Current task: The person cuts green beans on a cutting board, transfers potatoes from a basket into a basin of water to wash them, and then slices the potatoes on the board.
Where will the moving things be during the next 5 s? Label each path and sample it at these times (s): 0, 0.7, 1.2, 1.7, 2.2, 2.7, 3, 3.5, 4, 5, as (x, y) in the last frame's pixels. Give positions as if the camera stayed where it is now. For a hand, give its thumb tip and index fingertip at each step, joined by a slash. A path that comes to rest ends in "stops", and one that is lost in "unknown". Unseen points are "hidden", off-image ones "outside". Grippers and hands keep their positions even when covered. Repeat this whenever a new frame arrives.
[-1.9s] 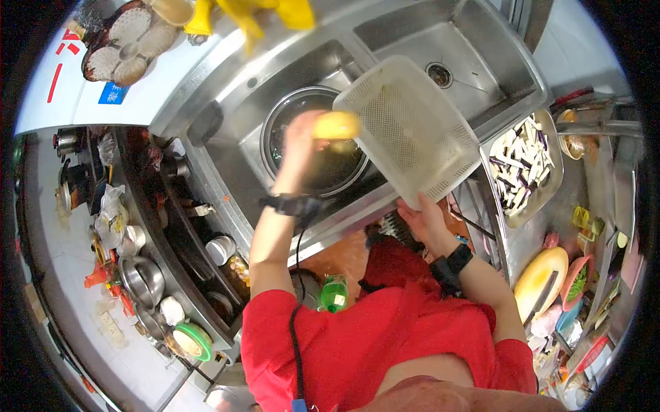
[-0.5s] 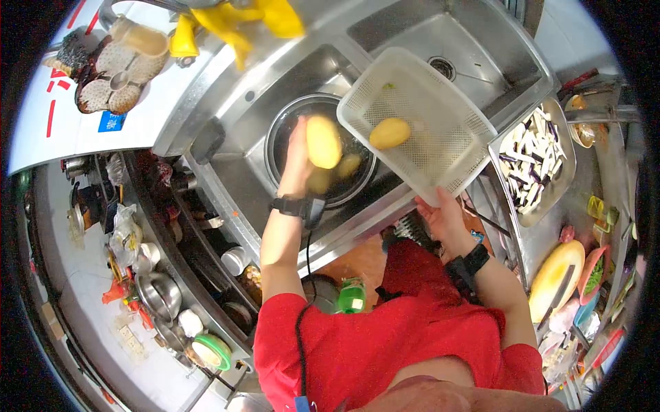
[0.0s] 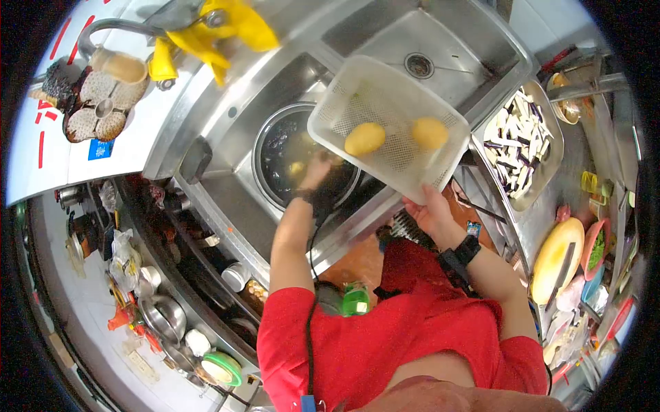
white plastic basket: (390, 128) (397, 121) (397, 119) (398, 118) (397, 118) (401, 118) (399, 116) (399, 117) (382, 131) (539, 248)
peeled oval potato: (365, 139) (375, 128) (370, 126) (374, 122) (374, 121) (374, 120) (373, 121) (380, 124) (356, 139) (534, 237)
large peeled potato: (429, 133) (417, 128) (426, 122) (428, 124) (427, 123) (427, 122) (427, 122) (427, 121) (403, 128) (536, 275)
long peeled potato: hidden (344, 164) (373, 109) (401, 84) (401, 84) (400, 84) (404, 84) (402, 85) (381, 98) (550, 238)
peeled oblong potato: hidden hidden hidden hidden (341, 151) (312, 99) (366, 83) (367, 82) (340, 92) (550, 213)
small round peeled potato: hidden hidden hidden hidden (340, 179) (332, 143) (384, 114) (386, 99) (360, 109) (545, 230)
small oval peeled potato: hidden hidden hidden hidden hidden hidden hidden hidden (255, 162) (556, 245)
left hand: (333, 157)/(326, 147) (347, 155)/(343, 143) (299, 111)/(295, 99) (333, 180)/(332, 169) (346, 157)/(344, 152) (306, 119)/(319, 109) (302, 138)/(297, 131) (336, 167)/(331, 161) (249, 141)/(261, 139) (572, 240)/(569, 235)
right hand: (426, 183)/(415, 182) (423, 181)/(413, 179) (421, 179)/(412, 178) (425, 178)/(414, 178) (423, 179)/(413, 179) (423, 178)/(412, 179) (420, 178)/(410, 179) (432, 175)/(434, 170) (422, 195)/(420, 194) (520, 293)/(519, 287)

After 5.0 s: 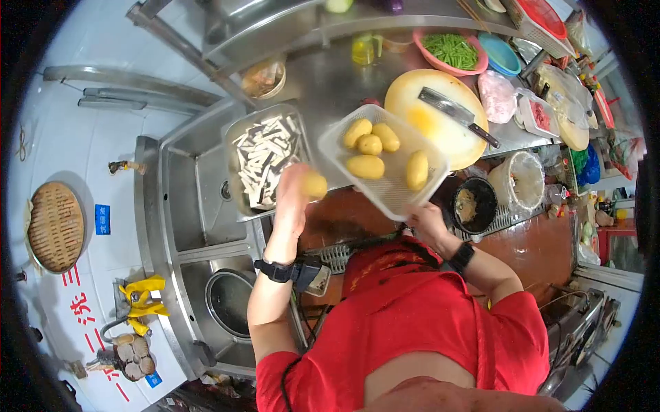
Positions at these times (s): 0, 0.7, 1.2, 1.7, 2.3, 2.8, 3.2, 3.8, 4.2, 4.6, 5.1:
white plastic basket: (384, 161) (343, 127) stops
empty rectangular steel pan: hidden hidden hidden hidden hidden (33, 175) (236, 270) (220, 279) (208, 304) (201, 308) (198, 315)
peeled oval potato: (365, 166) (326, 133) stops
large peeled potato: (417, 170) (350, 143) stops
long peeled potato: (387, 137) (355, 111) stops
peeled oblong potato: (358, 132) (333, 99) stops
small round peeled potato: (369, 145) (335, 116) stops
small oval peeled potato: (312, 185) (409, 125) (418, 112) stops
left hand: (301, 170)/(305, 166) (422, 125)/(408, 114) (436, 84)/(441, 65) unknown
right hand: (406, 210)/(401, 207) (450, 184)/(446, 187) (471, 216)/(469, 219) (472, 229)/(471, 231) (451, 244)/(452, 241) (437, 197)/(435, 196) (332, 168)/(324, 179) (235, 258)/(236, 252) (221, 292)/(223, 286) (219, 296)/(220, 292) (214, 304)/(215, 299)

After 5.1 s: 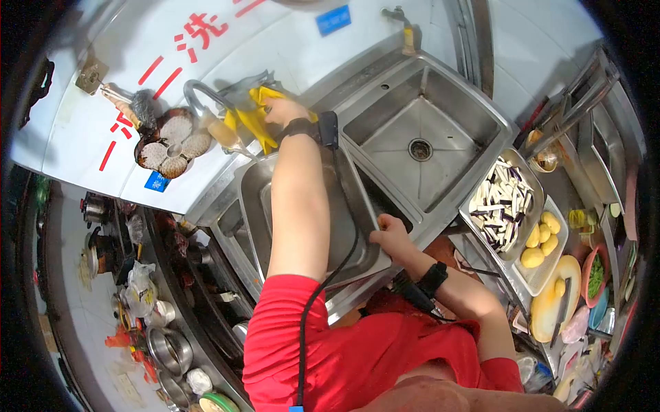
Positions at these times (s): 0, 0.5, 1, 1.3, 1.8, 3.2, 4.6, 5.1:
white plastic basket: (540, 247) (540, 247) (540, 247) (540, 247) (540, 247) (557, 232) (564, 319) (565, 309)
empty rectangular steel pan: (325, 214) (353, 213) (356, 149) (375, 162) (544, 225) (567, 325) (553, 239) (553, 239)
peeled oval potato: (532, 236) (532, 236) (532, 236) (532, 236) (532, 236) (549, 221) (562, 307) (565, 294)
large peeled potato: (532, 257) (532, 257) (532, 257) (532, 257) (532, 257) (558, 256) (578, 330) (568, 314)
long peeled potato: (549, 245) (549, 245) (549, 245) (549, 245) (549, 245) (576, 242) (567, 336) (569, 322)
peeled oblong potato: (551, 222) (551, 222) (551, 222) (551, 222) (551, 222) (583, 224) (576, 329) (578, 312)
small round peeled potato: (543, 233) (543, 233) (543, 233) (543, 233) (543, 233) (559, 217) (563, 318) (572, 283)
left hand: (265, 101)/(273, 107) (289, 106)/(274, 110) (366, 169)/(376, 170) (385, 168)/(394, 168) (513, 206)/(516, 213) (534, 267)/(536, 270) (567, 308)/(564, 309) (566, 292)/(556, 313)
right hand: (371, 236)/(375, 233) (405, 232)/(408, 229) (400, 224)/(406, 213) (409, 251)/(415, 241) (550, 328)/(553, 333) (554, 362)/(557, 359) (574, 347)/(581, 343) (594, 316)/(594, 318)

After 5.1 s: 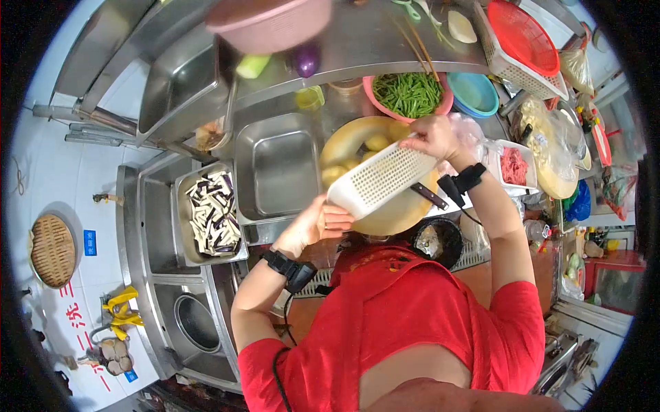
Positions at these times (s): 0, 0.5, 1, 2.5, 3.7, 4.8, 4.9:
white plastic basket: (384, 177) (421, 190) (442, 51) (400, 67) stops
cleaver with dark handle: (416, 186) (416, 186) (416, 186) (412, 181) (467, 174) (430, 195) (432, 191)
peeled oval potato: (378, 161) (376, 146) stops
large peeled potato: (362, 198) (348, 194) (354, 182) (374, 170) (371, 181) stops
long peeled potato: (414, 181) (408, 167) stops
peeled oblong potato: (416, 151) (403, 135) stops
small round peeled potato: (369, 145) (338, 117) stops
left hand: (322, 192)/(347, 213) (350, 197)/(347, 192) (365, 200)/(355, 174) (364, 180)/(351, 157) (446, 245)/(453, 231) (412, 201)/(405, 175) (425, 202)/(418, 173)
right hand: (402, 148)/(423, 140) (458, 172)/(476, 155) (496, 64)/(520, 65) (420, 209)/(413, 189) (483, 227)/(475, 198) (444, 223)/(444, 227) (447, 223)/(446, 227)

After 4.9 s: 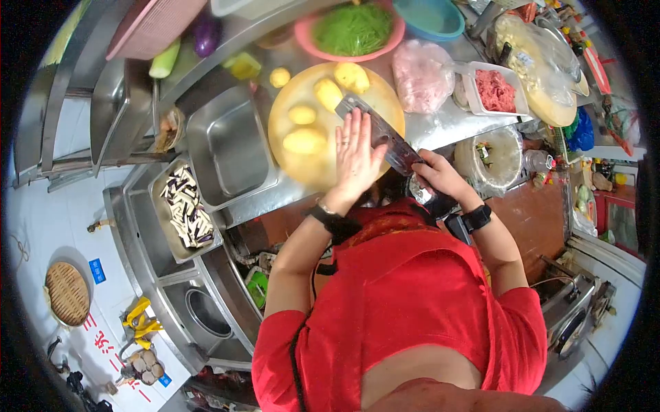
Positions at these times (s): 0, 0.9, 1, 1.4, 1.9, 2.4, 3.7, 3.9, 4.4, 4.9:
cleaver with dark handle: (379, 135) (371, 148) (368, 144) (362, 142) (363, 143) (362, 143) (345, 149) (345, 149) (344, 147) (338, 148)
large peeled potato: (304, 141) (311, 140) (321, 146) (333, 145) (335, 143) (328, 153) stops
left hand: (383, 148)/(365, 117) (322, 154)/(300, 136) (329, 162)/(310, 142) (340, 161)/(331, 144) (341, 160)/(335, 137) (323, 158)/(313, 147) (333, 164)/(326, 154) stops
right hand: (416, 167)/(417, 172) (406, 171)/(408, 164) (400, 168)/(404, 162) (398, 166)/(400, 163) (401, 167)/(401, 163) (394, 167)/(400, 163) (384, 173)/(387, 166) (387, 172)/(392, 167) (385, 172)/(389, 166) (377, 169)/(379, 164)

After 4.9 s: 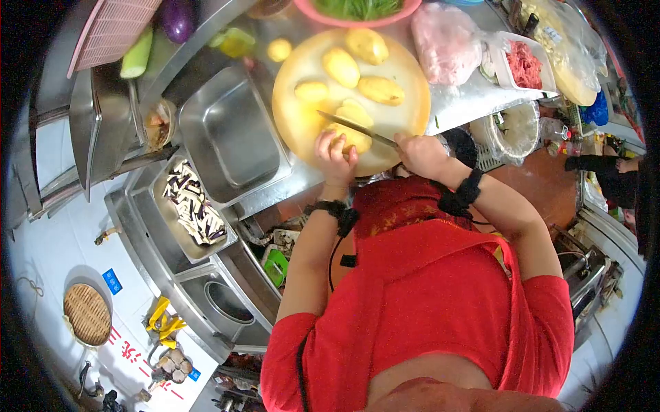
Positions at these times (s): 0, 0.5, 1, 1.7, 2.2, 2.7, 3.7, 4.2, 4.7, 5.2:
right hand: (403, 151)/(404, 145) (403, 155)/(404, 149) (406, 157)/(410, 149) (404, 158)/(409, 154) (406, 158)/(413, 152) (397, 155)/(401, 149) (400, 155)/(404, 151) (414, 164)/(419, 156) (401, 158)/(407, 151) (398, 157)/(402, 152)

